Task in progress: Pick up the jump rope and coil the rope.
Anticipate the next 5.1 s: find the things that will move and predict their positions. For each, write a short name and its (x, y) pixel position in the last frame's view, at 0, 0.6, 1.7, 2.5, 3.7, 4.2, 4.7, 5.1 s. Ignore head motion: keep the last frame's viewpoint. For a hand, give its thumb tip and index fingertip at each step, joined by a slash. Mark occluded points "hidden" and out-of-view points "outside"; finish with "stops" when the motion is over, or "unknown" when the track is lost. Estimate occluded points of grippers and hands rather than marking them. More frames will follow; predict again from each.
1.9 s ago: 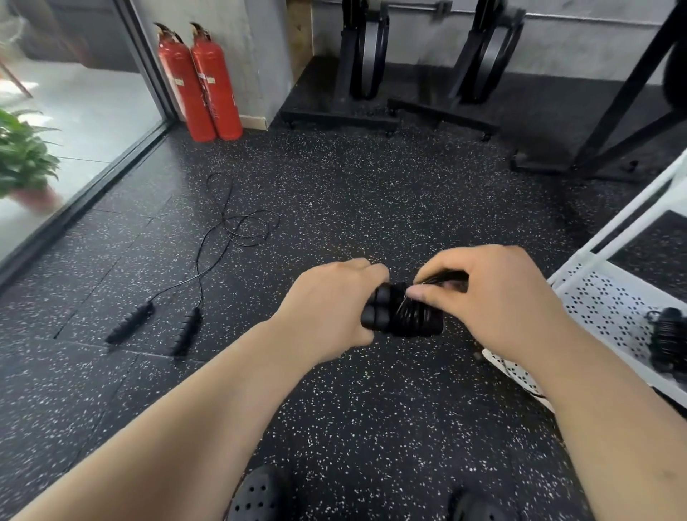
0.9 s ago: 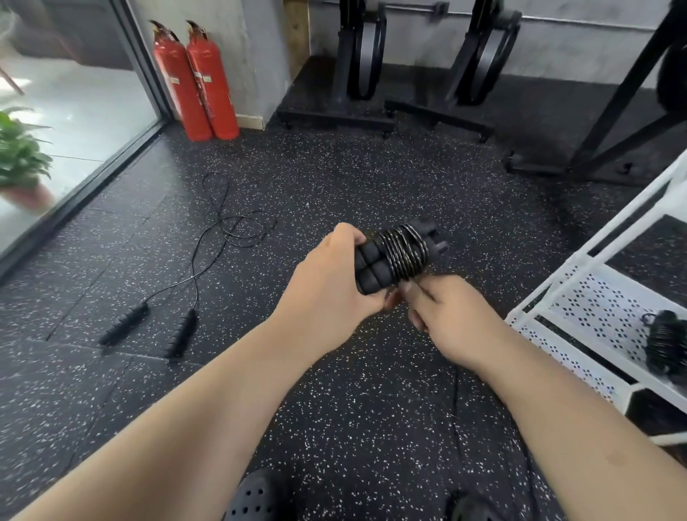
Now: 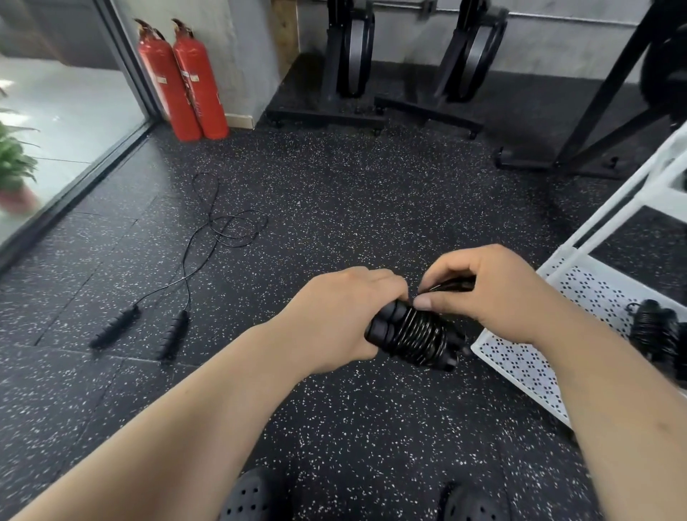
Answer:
black jump rope: (413, 334) (424, 263) (414, 323) (428, 316) (374, 262) (372, 259) (377, 253) (381, 256)
left hand: (380, 341)/(403, 305) (418, 311)/(401, 263) (384, 344)/(402, 304) (396, 346)/(411, 287) (350, 208)/(390, 231) (356, 216)/(387, 234) (371, 224)/(379, 223) (371, 230)/(380, 230)
right hand: (416, 306)/(424, 295) (431, 286)/(429, 310) (411, 289)/(417, 287) (419, 269)/(429, 266) (392, 244)/(412, 220) (401, 234)/(410, 198) (396, 238)/(398, 222) (390, 246)/(390, 245)

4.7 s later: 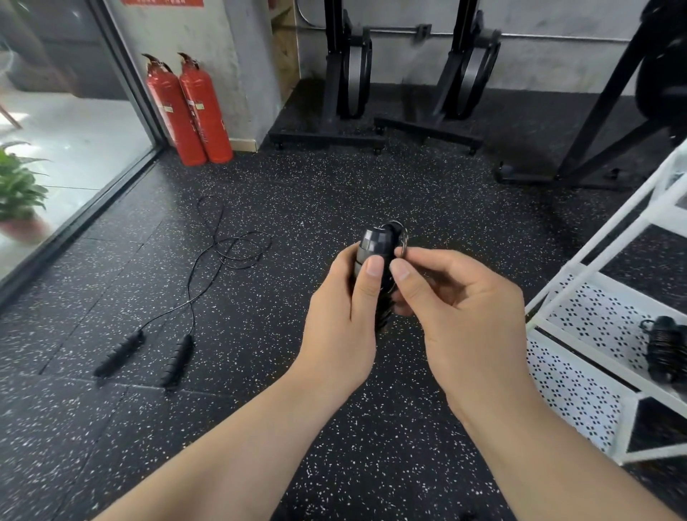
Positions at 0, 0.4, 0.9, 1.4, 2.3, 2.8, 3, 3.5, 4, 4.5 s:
black jump rope: (381, 284) (387, 285) (396, 289) (398, 292) (396, 292) (385, 288) (391, 290) (406, 300) (442, 309) (554, 326)
left hand: (374, 255)/(382, 250) (374, 261)/(383, 257) (383, 260)/(393, 258) (385, 258)/(397, 259) (380, 258)/(399, 263) (371, 240)/(392, 266) (378, 244)/(400, 269) (394, 253)/(414, 282) (436, 290)/(440, 273) (511, 306)/(512, 307)
right hand: (400, 268)/(401, 253) (394, 276)/(394, 274) (405, 278)/(403, 254) (403, 278)/(400, 255) (404, 260)/(414, 240) (407, 268)/(401, 256) (431, 256)/(434, 243) (444, 259)/(442, 249) (471, 252)/(449, 252) (572, 273)/(545, 293)

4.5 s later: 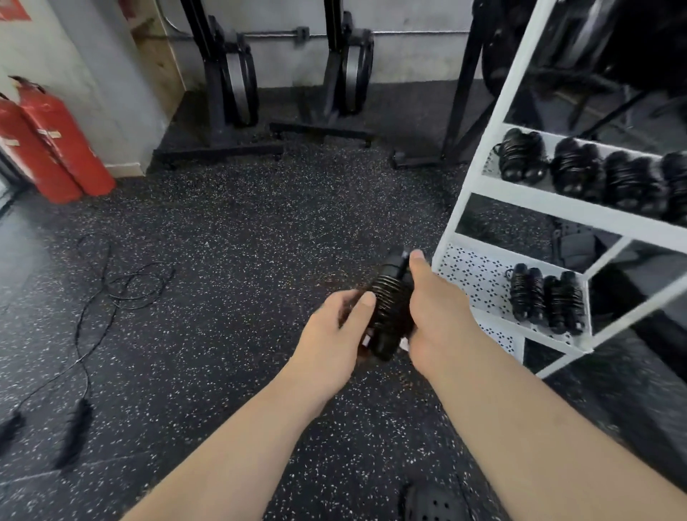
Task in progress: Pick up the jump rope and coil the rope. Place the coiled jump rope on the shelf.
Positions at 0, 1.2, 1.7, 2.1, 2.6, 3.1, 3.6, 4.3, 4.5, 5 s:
black jump rope: (389, 304) (514, 275) (500, 277) (504, 275) (497, 281) stops
black jump rope: (75, 433) (75, 433) (75, 433) (75, 433) (75, 433) (75, 433) (75, 433) (75, 433) (106, 417) (44, 437)
left hand: (365, 291)/(372, 292) (502, 275)/(491, 294) (496, 276)/(476, 281) (498, 293)/(482, 286) (398, 300)/(389, 283) (173, 382)/(163, 363) (30, 424)/(14, 416) (79, 434)/(62, 426) (58, 440)/(55, 436) (34, 450)/outside
right hand: (413, 250)/(396, 272) (538, 300)/(525, 307) unknown

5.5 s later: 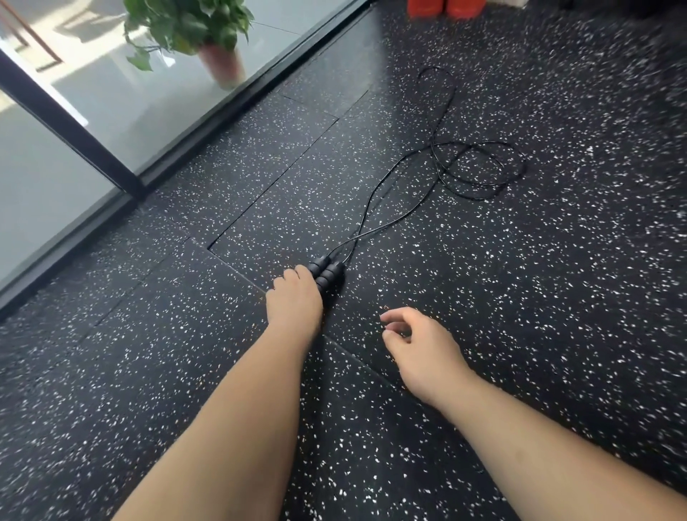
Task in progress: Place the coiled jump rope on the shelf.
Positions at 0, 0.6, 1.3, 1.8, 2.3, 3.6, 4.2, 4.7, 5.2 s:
black jump rope: (320, 278) (538, 280) hidden hidden outside outside outside outside outside
left hand: (313, 298)/(298, 280) (584, 357)/(574, 257) unknown
right hand: (391, 327)/(382, 316) (679, 293)/(635, 295) unknown

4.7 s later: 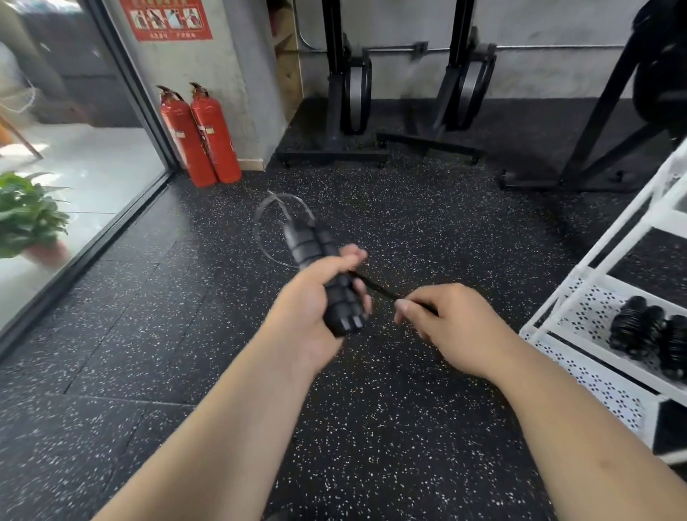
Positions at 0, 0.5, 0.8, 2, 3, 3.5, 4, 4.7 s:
black jump rope: (325, 277) (368, 298) (297, 267) (291, 260) (352, 288) (369, 305) (333, 299) (368, 287)
left hand: (361, 270)/(360, 256) (409, 294)/(416, 279) (335, 256)/(334, 241) (321, 244)/(328, 230) (383, 280)/(394, 267) (401, 296)/(411, 283) (362, 303)/(359, 296) (362, 303)/(350, 266)
right hand: (399, 298)/(403, 323) (399, 294)/(401, 315) (416, 281)/(409, 301) (420, 279)/(413, 299) (402, 291)/(401, 306) (400, 297)/(393, 304) (445, 287)/(447, 285) (395, 301)/(401, 270)

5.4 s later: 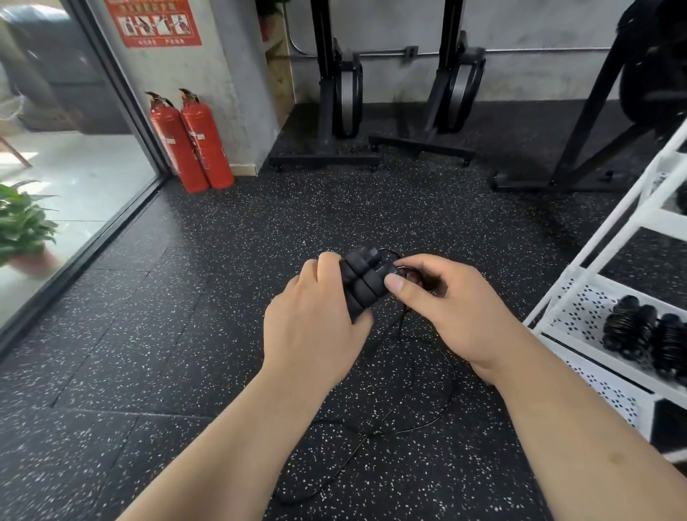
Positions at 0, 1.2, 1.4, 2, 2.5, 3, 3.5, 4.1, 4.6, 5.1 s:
black jump rope: (359, 285) (331, 300) (322, 298) (318, 303) (384, 279) (383, 317) (377, 314) (360, 300) (335, 314) (384, 353)
left hand: (368, 302)/(341, 272) (343, 258)/(351, 278) (338, 268)/(338, 283) (320, 262)/(350, 278) (352, 296)/(312, 244) (379, 332)/(360, 302) (378, 331)/(363, 293) (349, 314)/(339, 295) (316, 333)/(308, 312) (363, 355)/(369, 328)
right hand: (390, 280)/(384, 274) (360, 289)/(346, 278) (357, 297)/(337, 282) (326, 322)/(322, 290) (408, 277)/(399, 284) (390, 278)/(387, 308) (383, 277)/(385, 292) (407, 259)/(392, 308) (374, 321)/(358, 312) (391, 299)/(396, 300)

